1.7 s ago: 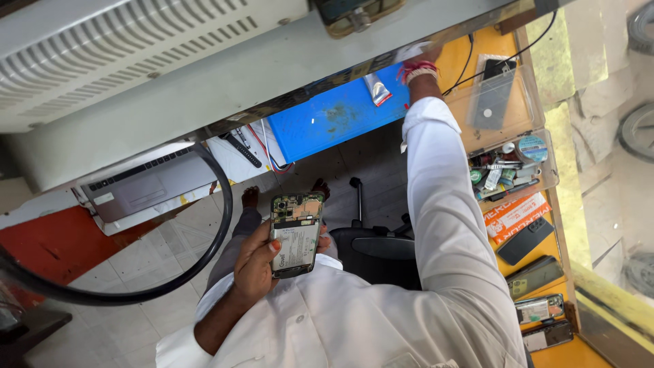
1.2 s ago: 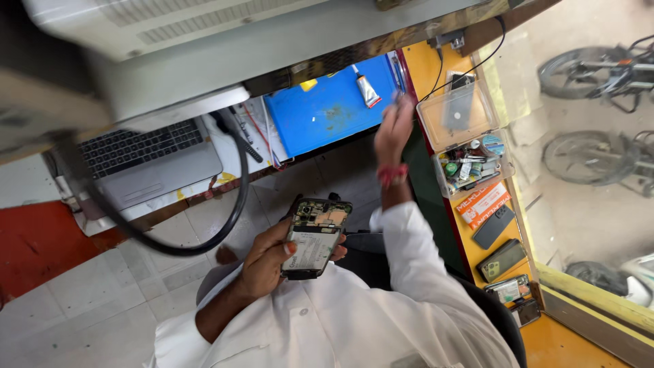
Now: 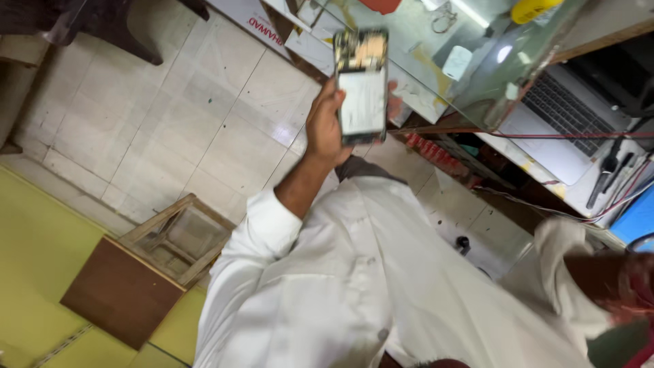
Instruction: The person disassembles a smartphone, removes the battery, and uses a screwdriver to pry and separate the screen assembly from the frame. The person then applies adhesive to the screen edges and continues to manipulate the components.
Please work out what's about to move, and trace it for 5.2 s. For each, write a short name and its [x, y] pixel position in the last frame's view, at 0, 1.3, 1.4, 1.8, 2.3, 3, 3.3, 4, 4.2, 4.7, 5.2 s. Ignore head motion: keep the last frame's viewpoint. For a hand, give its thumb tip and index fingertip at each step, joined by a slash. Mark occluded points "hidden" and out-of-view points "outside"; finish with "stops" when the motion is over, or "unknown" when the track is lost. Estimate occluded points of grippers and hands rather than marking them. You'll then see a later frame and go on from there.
opened smartphone: [362, 87] [445, 99] [440, 98] [428, 88] [423, 82] [426, 87] [423, 89] [421, 88] [417, 83] [395, 70] [398, 79]
white phone battery: [362, 101] [437, 109] [432, 107] [425, 94] [420, 89] [424, 97] [421, 99] [420, 98] [418, 93] [399, 82] [401, 90]
thin metal pry tool: hidden [437, 171] [431, 168] [404, 163] [395, 162] [404, 171] [406, 173] [408, 173] [411, 164] [413, 137] [404, 127]
left hand: [340, 87]/[367, 64] [429, 90]/[454, 90] [427, 85]/[452, 88] [418, 71]/[443, 76] [409, 67]/[439, 75] [412, 78]/[440, 84] [417, 80]/[440, 94] [405, 110]/[436, 73] [400, 107]/[433, 65] [374, 54]/[417, 50] [381, 64]/[419, 60]
right hand: [576, 188]/[576, 185] [424, 145]/[429, 148] [419, 142]/[424, 145] [408, 137]/[405, 134] [402, 135]/[400, 130] [404, 142]/[404, 139] [407, 141]/[408, 138] [395, 147]/[406, 144] [392, 168]/[419, 151] [415, 148]/[425, 142] [404, 126]/[408, 129]

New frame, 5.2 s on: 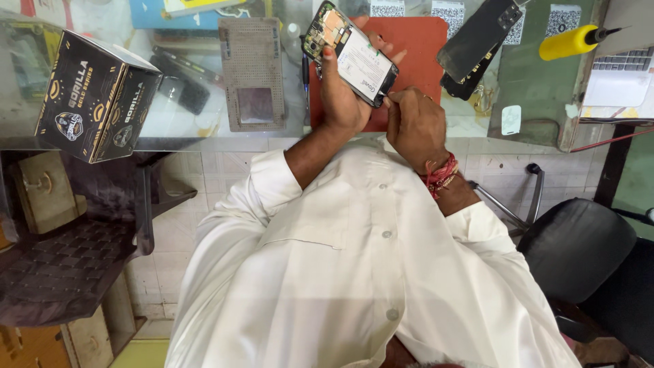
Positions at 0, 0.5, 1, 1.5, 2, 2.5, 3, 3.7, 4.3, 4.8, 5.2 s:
opened smartphone: [350, 54] [356, 59] [357, 61] [356, 64] [357, 65] [361, 67] [342, 62] [337, 81] [367, 90] stops
white phone battery: [362, 63] [367, 69] [368, 73] [366, 77] [370, 81] [375, 89] [410, 82] [450, 38] [440, 41] stops
thin metal pry tool: [388, 98] hidden hidden hidden hidden hidden [420, 139] hidden hidden hidden hidden
black ribbon flex cable: hidden hidden hidden hidden hidden hidden [350, 72] [341, 93] [369, 100] stops
left hand: [321, 51]/[361, 20] [332, 71]/[377, 30] [324, 70]/[382, 37] [319, 73]/[380, 37] [327, 82]/[384, 37] [328, 85]/[387, 41] [299, 70]/[364, 29] [324, 90]/[337, 60] [354, 93]/[373, 74] stops
right hand: [388, 98]/[394, 98] [384, 105]/[392, 110] [381, 109]/[386, 114] [377, 106]/[380, 115] [379, 108]/[378, 122] [394, 98]/[397, 105] [427, 97]/[434, 103] [450, 62]/[449, 55] [381, 68]/[378, 61] [378, 76]/[379, 78] [379, 79]/[385, 85]

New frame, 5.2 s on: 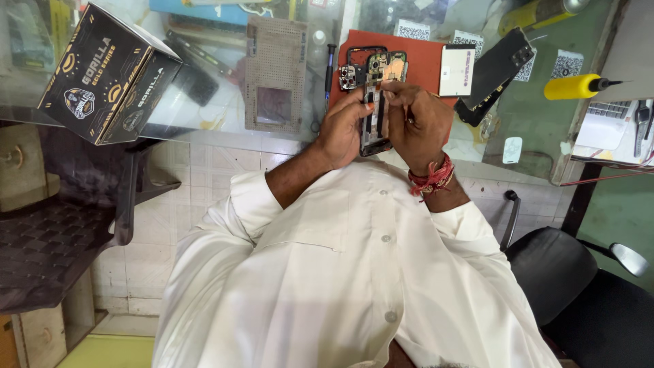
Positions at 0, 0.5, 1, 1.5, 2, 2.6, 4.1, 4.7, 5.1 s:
opened smartphone: [380, 103] [382, 107] [382, 112] [381, 112] [373, 88] [371, 85] [380, 92] [358, 87] [355, 85]
black ribbon flex cable: [380, 114] [380, 118] [381, 122] [380, 124] hidden hidden hidden [367, 97] [362, 95]
left hand: [367, 105]/[388, 88] [371, 110]/[386, 102] [359, 94]/[389, 103] [359, 94]/[388, 108] [354, 93]/[374, 69] [369, 91]/[383, 62] [382, 97]/[385, 57] [344, 83]/[364, 49] [340, 83]/[360, 43]
right hand: [394, 94]/[399, 100] [391, 95]/[397, 103] [390, 92]/[395, 91] [392, 99]/[387, 95] [367, 106]/[373, 106] [377, 106]/[380, 111] [389, 99]/[391, 104] [402, 97]/[406, 77] [367, 123]/[372, 117]

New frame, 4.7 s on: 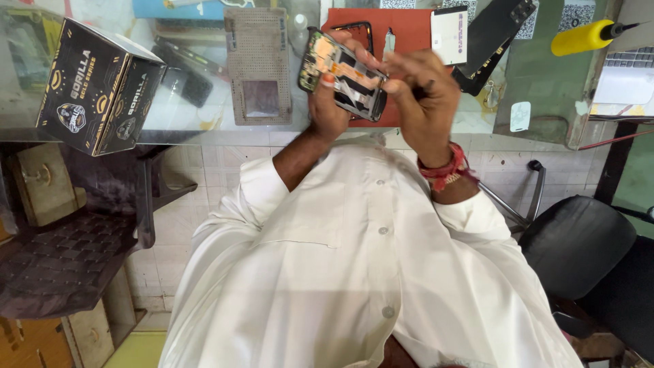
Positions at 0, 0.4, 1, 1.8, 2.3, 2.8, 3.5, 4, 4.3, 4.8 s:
opened smartphone: [343, 77] [340, 76] [353, 70] [351, 73] [342, 80] [351, 100] [360, 105] [360, 102] [362, 101] [355, 89]
thin metal pry tool: hidden hidden hidden hidden [508, 49] [483, 34] [479, 66] stops
left hand: [328, 74]/[346, 36] [323, 75]/[342, 30] [351, 70]/[365, 27] [362, 81]/[363, 25] [347, 71]/[358, 33] [313, 73]/[370, 52] [332, 82]/[372, 80] [333, 73]/[370, 82] [337, 72]/[365, 76] [324, 59]/[375, 43]
right hand: [389, 82]/[391, 61] [357, 113]/[361, 107] [375, 98]/[381, 102] [381, 84]/[391, 88] [498, 64]/[511, 45] [485, 43]/[487, 35] [354, 82]/[351, 75] [351, 92]/[353, 89] [354, 90]/[358, 88] [371, 99]/[372, 104]

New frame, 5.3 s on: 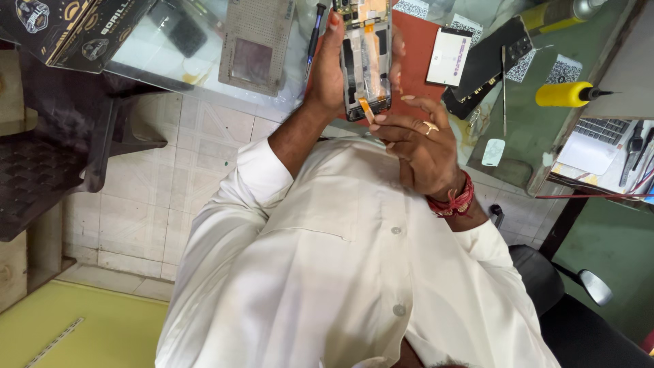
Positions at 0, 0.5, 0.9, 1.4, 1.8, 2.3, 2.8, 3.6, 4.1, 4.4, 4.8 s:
opened smartphone: [365, 56] [364, 58] [363, 58] [362, 60] [376, 72] [350, 60] [373, 70] [370, 67] [373, 69] [372, 67] [370, 64]
thin metal pry tool: [504, 91] [504, 91] [504, 91] [504, 91] [504, 91] [513, 56] [549, 91] [437, 136] [435, 126] [445, 134] [459, 120]
left hand: [325, 23]/[392, 39] [325, 27]/[395, 38] [320, 25]/[384, 1] [321, 31]/[384, 11] [359, 108]/[387, 28] [326, 68]/[362, 6] [343, 55]/[397, 21] [334, 51]/[385, 12] [336, 52]/[391, 16] [333, 48]/[392, 27] [330, 42]/[386, 10]
right hand: [394, 135]/[398, 149] [371, 141]/[380, 136] [370, 132]/[379, 129] [370, 143]/[381, 137] [514, 82]/[519, 84] [505, 87]/[515, 80] [529, 94]/[523, 94] [411, 128]/[424, 128] [417, 123]/[434, 124] [417, 124]/[435, 125] [438, 114]/[451, 115]

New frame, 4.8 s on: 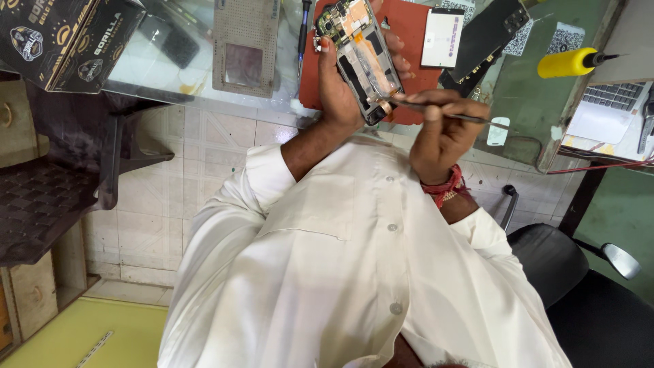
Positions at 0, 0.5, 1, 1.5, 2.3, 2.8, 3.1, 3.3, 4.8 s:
opened smartphone: [361, 61] [352, 56] [370, 57] [373, 49] [381, 46] [389, 45] [390, 47] [391, 47] [399, 49]
thin metal pry tool: [450, 113] [507, 41] [502, 52] stops
left hand: [318, 43]/[374, 5] [313, 39]/[369, 8] [342, 50]/[374, 3] [341, 42]/[370, 1] [384, 53]/[377, 6] [404, 85]/[370, 9] [400, 88]/[378, 11] [401, 83]/[387, 12] [403, 87]/[394, 15]
right hand: [432, 108]/[446, 108] [496, 68]/[502, 65] [372, 132]/[395, 80] [381, 105]/[393, 91] [404, 94]/[403, 87] [415, 92]/[408, 86] [416, 91]/[409, 86] [408, 107]/[407, 82] [407, 109]/[406, 89]

